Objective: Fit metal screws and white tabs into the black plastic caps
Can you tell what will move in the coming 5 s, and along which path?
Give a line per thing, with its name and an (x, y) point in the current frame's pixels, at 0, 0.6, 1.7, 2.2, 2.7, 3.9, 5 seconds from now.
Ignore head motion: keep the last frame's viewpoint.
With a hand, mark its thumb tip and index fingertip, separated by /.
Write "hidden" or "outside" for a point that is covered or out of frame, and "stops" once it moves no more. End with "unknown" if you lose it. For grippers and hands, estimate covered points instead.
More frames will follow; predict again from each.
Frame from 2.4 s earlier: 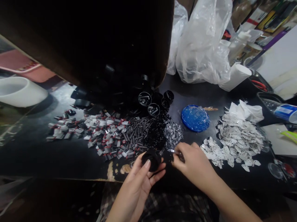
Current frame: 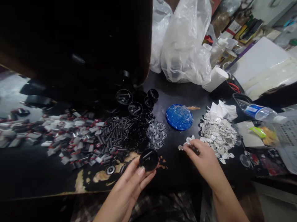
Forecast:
black plastic cap: (149, 160) (140, 158) (144, 162) (141, 167) hidden hidden hidden
black plastic cap: hidden hidden hidden hidden hidden (91, 181) (62, 168)
small screwdriver: (194, 149) (165, 163) (156, 177) (152, 187) (131, 180) (115, 177) (97, 151)
white tab: (181, 147) hidden (147, 165) (143, 169) hidden hidden hidden
metal screw: (147, 155) (139, 154) hidden hidden hidden hidden hidden
left hand: (141, 165)/(141, 152) (135, 164)/(141, 155) (143, 170)/(142, 159) (141, 167)/(140, 158) unknown
right hand: (184, 145)/(185, 148) (154, 161)/(155, 159) (154, 171)/(148, 173) (148, 176)/(141, 180) (119, 182)/(113, 190) (100, 180)/(96, 174) (97, 154)/(98, 153)

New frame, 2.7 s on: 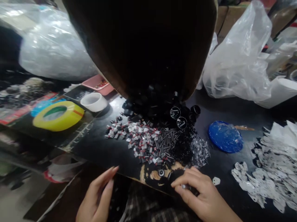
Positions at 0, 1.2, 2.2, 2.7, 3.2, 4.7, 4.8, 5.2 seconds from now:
black plastic cap: hidden (157, 176) (143, 160) (144, 160) (150, 161) hidden (179, 167) (190, 165)
small screwdriver: (188, 187) (174, 180) (158, 153) (161, 146) (179, 158) (238, 141) (242, 141) (225, 164)
small metal spring: hidden hidden hidden hidden (165, 158) (231, 139) (233, 140) (209, 163)
right hand: (179, 185)/(175, 191) (164, 178)/(161, 172) (158, 156)/(159, 155) (165, 149)/(162, 147) (169, 156)/(166, 155) (233, 139)/(233, 139) (235, 140)/(236, 142) (212, 160)/(213, 163)

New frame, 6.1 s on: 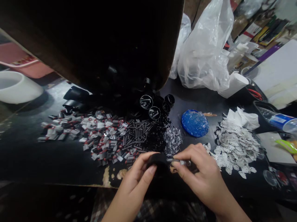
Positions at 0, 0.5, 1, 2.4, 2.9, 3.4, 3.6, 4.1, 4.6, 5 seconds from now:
black plastic cap: (158, 162) (155, 188) (142, 167) (150, 167) (152, 172) (153, 174) (153, 178) (151, 174) (146, 171) (142, 171)
small screwdriver: (187, 163) (181, 181) (167, 152) (179, 169) (174, 172) (174, 179) (177, 179) (168, 182) (170, 172) (169, 176)
left hand: (153, 164)/(159, 156) (149, 185)/(156, 179) (139, 166)/(145, 158) (148, 164)/(151, 159) (147, 167)/(151, 159) (149, 167)/(154, 160) (151, 170)/(157, 164) (150, 167)/(154, 160) (145, 164)/(148, 159) (139, 165)/(144, 158)
right hand: (176, 162)/(175, 163) (165, 190)/(166, 190) (167, 152)/(165, 151) (168, 167)/(163, 164) (163, 171)/(160, 170) (163, 178)/(160, 174) (161, 181)/(164, 180) (165, 176)/(160, 177) (169, 179)/(162, 172) (164, 183)/(155, 172)

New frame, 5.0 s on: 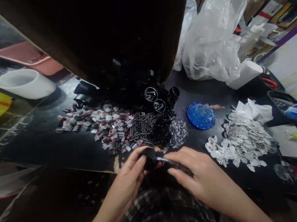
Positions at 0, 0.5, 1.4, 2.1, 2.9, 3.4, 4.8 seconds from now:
black plastic cap: (148, 159) (153, 174) (143, 158) (144, 159) (151, 157) (164, 154) (164, 153)
small screwdriver: (174, 164) (177, 177) (165, 151) (164, 151) (173, 158) (177, 160) (186, 158)
metal screw: (164, 161) (164, 161) hidden hidden hidden (162, 150) (161, 150)
left hand: (146, 154)/(150, 148) (150, 164)/(152, 158) (142, 157)/(145, 152) (142, 159)/(143, 151) (149, 155)/(153, 148) (161, 161)/(158, 149) (159, 158)/(165, 150)
right hand: (170, 170)/(161, 160) (175, 175)/(171, 181) (167, 152)/(168, 155) (167, 151)/(168, 154) (168, 155)/(166, 156) (172, 155)/(169, 158) (180, 155)/(181, 160)

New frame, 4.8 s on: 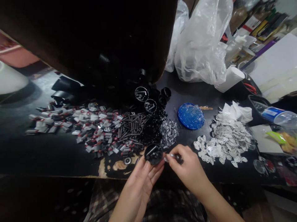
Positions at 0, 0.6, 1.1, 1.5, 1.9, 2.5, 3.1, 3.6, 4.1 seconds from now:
black plastic cap: (154, 154) (152, 153) (155, 157) (149, 163) hidden hidden hidden hidden hidden
black plastic cap: hidden hidden hidden hidden hidden (102, 113) (121, 162) (78, 157) (83, 157)
small screwdriver: (176, 158) (166, 172) (168, 171) (165, 179) (152, 174) (149, 173) (141, 163) (113, 133) (123, 137)
white tab: hidden (157, 161) (157, 160) (152, 168) hidden hidden hidden hidden hidden
left hand: (149, 159)/(155, 151) (148, 157)/(148, 148) (153, 163)/(152, 154) (146, 170)/(146, 162) (30, 196)/(32, 181) (98, 126)/(103, 124) (109, 166)/(116, 155) (74, 157)/(77, 148) (83, 157)/(86, 148)
right hand: (170, 156)/(171, 160) (164, 165)/(157, 165) (164, 165)/(158, 165) (155, 177)/(151, 182) (141, 172)/(136, 177) (140, 169)/(134, 172) (127, 166)/(124, 160) (113, 133)/(115, 133) (113, 140)/(120, 140)

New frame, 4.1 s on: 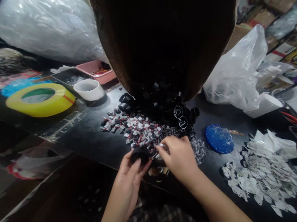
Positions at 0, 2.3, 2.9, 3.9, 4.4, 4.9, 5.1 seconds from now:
black plastic cap: (140, 157) (179, 163) (175, 162) (190, 168) (191, 178) (181, 193) (174, 178)
small screwdriver: (164, 147) (229, 141) (229, 141) (222, 169) (218, 183) (208, 190) (201, 177)
small metal spring: hidden hidden hidden (202, 166) (204, 177) hidden hidden
left hand: (141, 157)/(140, 150) (179, 163)/(174, 155) (175, 159)/(170, 152) (187, 164)/(188, 158) (188, 175)/(191, 169) (178, 191)/(181, 187) (171, 175)/(173, 169)
right hand: (157, 148)/(161, 148) (226, 138)/(226, 140) (226, 139)/(226, 140) (207, 164)/(208, 167) (205, 183)/(203, 177) (192, 194)/(193, 196) (189, 172)/(186, 175)

